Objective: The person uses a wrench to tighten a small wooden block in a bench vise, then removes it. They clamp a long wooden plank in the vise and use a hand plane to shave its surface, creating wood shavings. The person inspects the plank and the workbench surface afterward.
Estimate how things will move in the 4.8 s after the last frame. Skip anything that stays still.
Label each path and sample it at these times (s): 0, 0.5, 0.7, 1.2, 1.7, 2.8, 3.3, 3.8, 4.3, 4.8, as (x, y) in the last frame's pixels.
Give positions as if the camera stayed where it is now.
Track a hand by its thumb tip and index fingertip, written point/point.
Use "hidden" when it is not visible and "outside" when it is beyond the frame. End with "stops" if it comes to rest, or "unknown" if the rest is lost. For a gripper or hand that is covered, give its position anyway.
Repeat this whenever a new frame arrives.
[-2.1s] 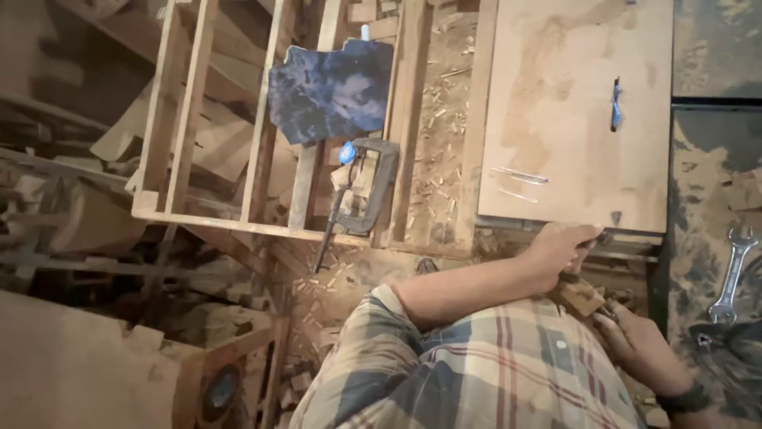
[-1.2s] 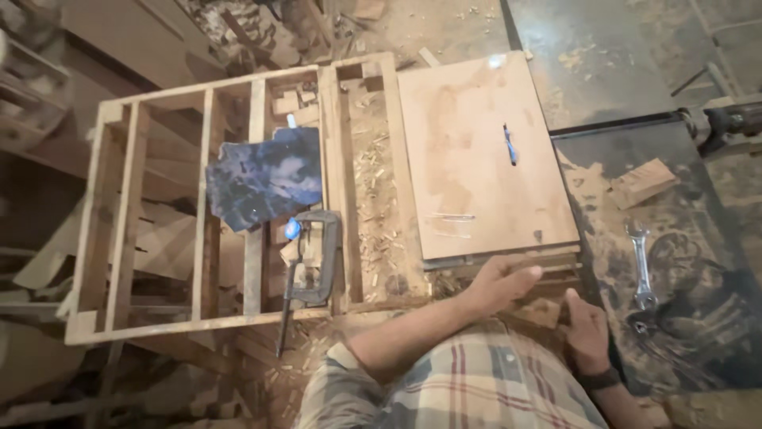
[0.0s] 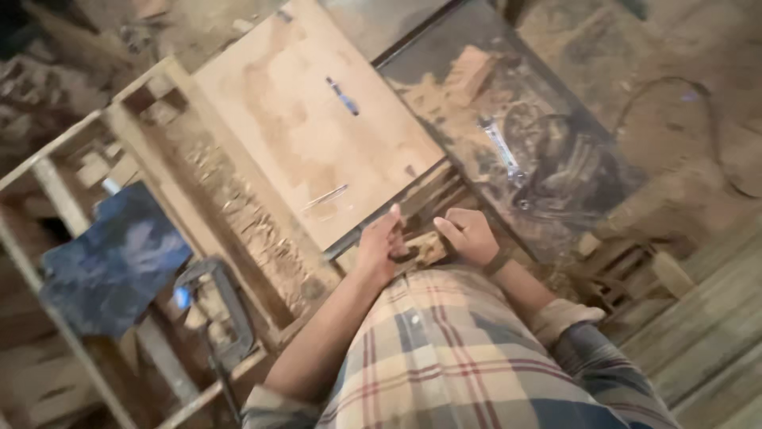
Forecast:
silver open-ended wrench: (501, 149) (501, 149) (501, 149) (501, 149) (501, 149) (495, 160) (449, 257) (438, 251) (429, 259) (421, 270)
small wooden block with bolt: (425, 249) (412, 240) (410, 233) (410, 228) (411, 229) (408, 241) (394, 244) (385, 252) (377, 250) (377, 254)
left hand: (394, 208)/(397, 225) (381, 211)/(380, 208) (393, 228)/(376, 208) (384, 235)/(377, 215) (396, 230)/(383, 196) (393, 246)/(397, 200) (376, 242)/(385, 203) (367, 247)/(378, 209) (358, 249)/(369, 210) (362, 243)/(372, 211)
right hand: (437, 220)/(447, 230) (418, 217)/(416, 221) (415, 204)/(418, 213) (408, 196)/(405, 202) (417, 198)/(413, 214) (483, 174)/(497, 169) (457, 272)/(447, 254) (426, 261)/(432, 258) (420, 272)/(417, 262) (410, 284)/(409, 290)

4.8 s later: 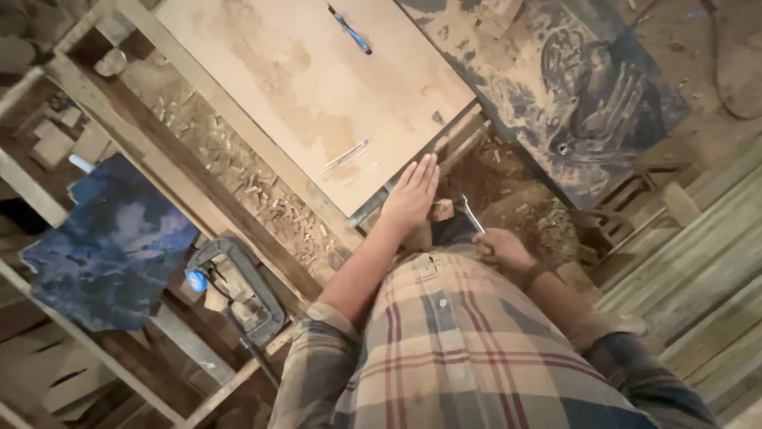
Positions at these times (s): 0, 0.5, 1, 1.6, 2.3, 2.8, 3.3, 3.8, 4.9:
silver open-ended wrench: (474, 220) (470, 223) (473, 203) (503, 205) (486, 186) (471, 167) (464, 163) (473, 152) (483, 173)
small wooden block with bolt: (442, 210) (446, 208) (454, 199) (460, 202) (449, 210) (440, 199) (441, 198) (451, 182) (447, 181)
left hand: (424, 199)/(433, 165) (428, 201)/(439, 163) (434, 191)/(444, 159) (436, 199)/(449, 159) (428, 213)/(430, 192) (419, 216)/(414, 204) (434, 214)/(423, 177) (465, 187)/(441, 180) (462, 187)/(436, 181)
right hand: (476, 237)/(475, 242) (466, 236)/(468, 242) (451, 186)/(441, 186) (483, 201)/(469, 210) (475, 191)/(466, 197) (462, 165)/(457, 180) (450, 164)/(449, 175) (479, 162)/(474, 161) (498, 188)/(501, 182)

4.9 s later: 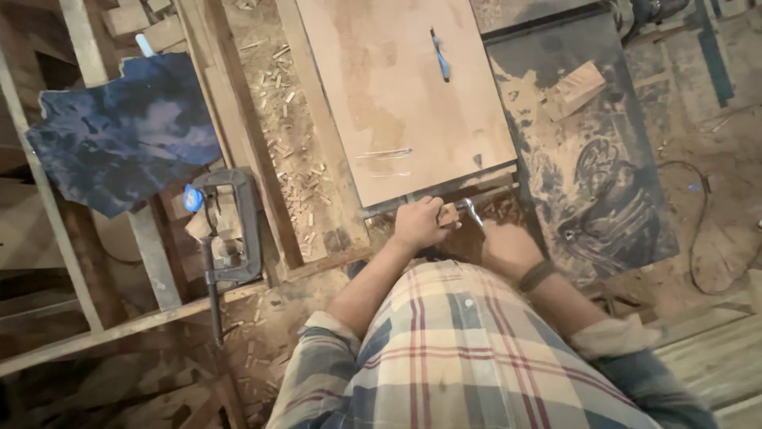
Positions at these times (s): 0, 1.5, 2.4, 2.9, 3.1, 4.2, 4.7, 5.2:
silver open-ended wrench: (480, 222) (472, 207) (493, 232) (489, 223) (482, 221) (485, 220) (479, 223) (470, 233)
left hand: (459, 225)/(439, 211) (442, 234)/(428, 218) stops
right hand: (487, 239)/(491, 236) (457, 210)/(458, 225) (499, 236)/(497, 245) (491, 233)/(498, 250) (483, 231)/(484, 251) (479, 230)/(483, 241) (472, 232)/(478, 240) (456, 238)/(458, 229)

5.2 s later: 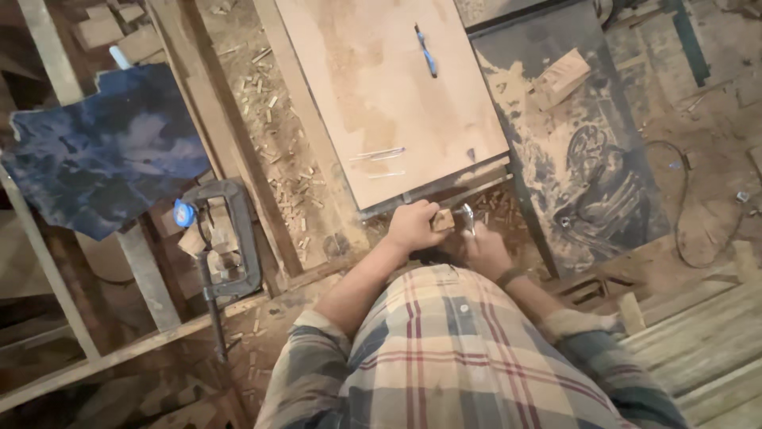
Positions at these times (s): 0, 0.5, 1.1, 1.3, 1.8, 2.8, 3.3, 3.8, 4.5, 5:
silver open-ended wrench: (472, 229) (470, 222) (466, 208) (476, 205) (472, 216) (463, 198) (458, 223) (450, 208) (449, 217) (448, 222)
small wooden block with bolt: (442, 220) (440, 214) (442, 208) (444, 206) (426, 216) (411, 227) (412, 218) (418, 228) (421, 233) (422, 237)
left hand: (450, 232)/(435, 220) (448, 230)/(432, 218) (450, 227)/(433, 214) (448, 223)/(431, 212) (429, 224)/(420, 220) (417, 242)/(409, 222) (423, 225)/(418, 203) (419, 238)/(418, 220) (422, 235)/(425, 220) (425, 241)/(426, 228)
right hand: (459, 235)/(460, 226) (443, 231)/(448, 220) (445, 216)/(456, 216) (456, 206)/(471, 205) (470, 222)/(473, 215) (484, 201)/(487, 201) (463, 257)/(462, 226) (463, 205)/(466, 203) (458, 211)/(461, 208) (457, 218)/(457, 220)

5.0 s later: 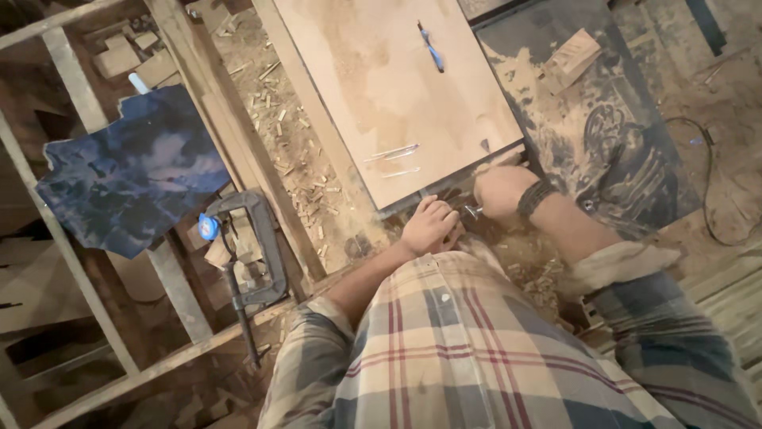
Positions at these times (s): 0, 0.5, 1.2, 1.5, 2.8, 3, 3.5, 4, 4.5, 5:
silver open-ended wrench: (480, 210) (484, 206) (492, 206) (483, 190) (478, 194) (474, 204) (497, 221) (546, 202) (545, 225) (529, 229)
small wooden block with bolt: (452, 229) (455, 229) (445, 222) (435, 220) hidden hidden (443, 222) (473, 188) (476, 207) (482, 220)
left hand: (456, 233)/(456, 219) (459, 227)/(456, 217) (448, 225)/(448, 212) (440, 230)/(438, 212) (446, 220)/(435, 200) (445, 222)/(438, 206) (449, 223)/(442, 216) (482, 200)/(473, 186) (483, 221)/(474, 202) (483, 224)/(476, 215)
right hand: (488, 204)/(489, 207) (493, 202)/(496, 201) (505, 209)/(506, 206) (498, 196)/(496, 196) (495, 196)/(493, 196) (485, 206)/(485, 206) (513, 223)/(504, 219) (573, 214)/(558, 204) (572, 241)/(558, 229) (545, 242)/(545, 242)

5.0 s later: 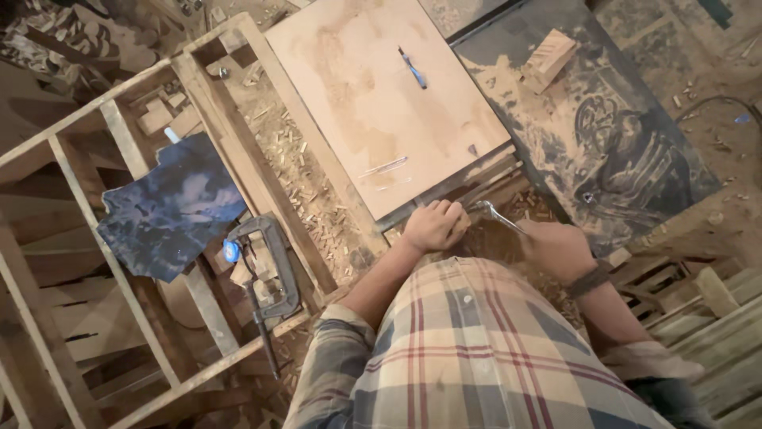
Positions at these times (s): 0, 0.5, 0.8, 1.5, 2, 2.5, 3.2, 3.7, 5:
silver open-ended wrench: (510, 224) (503, 217) (495, 211) (497, 226) (488, 241) (483, 249) (472, 252) (466, 241) (474, 253)
small wooden block with bolt: (464, 219) (459, 221) (458, 225) hidden hidden hidden hidden (452, 209) (428, 263)
left hand: (465, 223)/(458, 215) (463, 223)/(454, 213) (464, 223)/(456, 214) (459, 225)/(452, 220) (451, 227)/(444, 221) (453, 226)/(441, 225) (442, 246)/(437, 236) (443, 228)/(441, 212) (421, 283)/(453, 247)
right hand: (527, 235)/(528, 235) (515, 227)/(519, 228) (507, 228)/(511, 225) (511, 248)/(517, 249) (489, 262)/(495, 271) (483, 257)/(486, 264) (474, 257)/(476, 262) (465, 256)/(469, 264) (483, 256)/(497, 259)

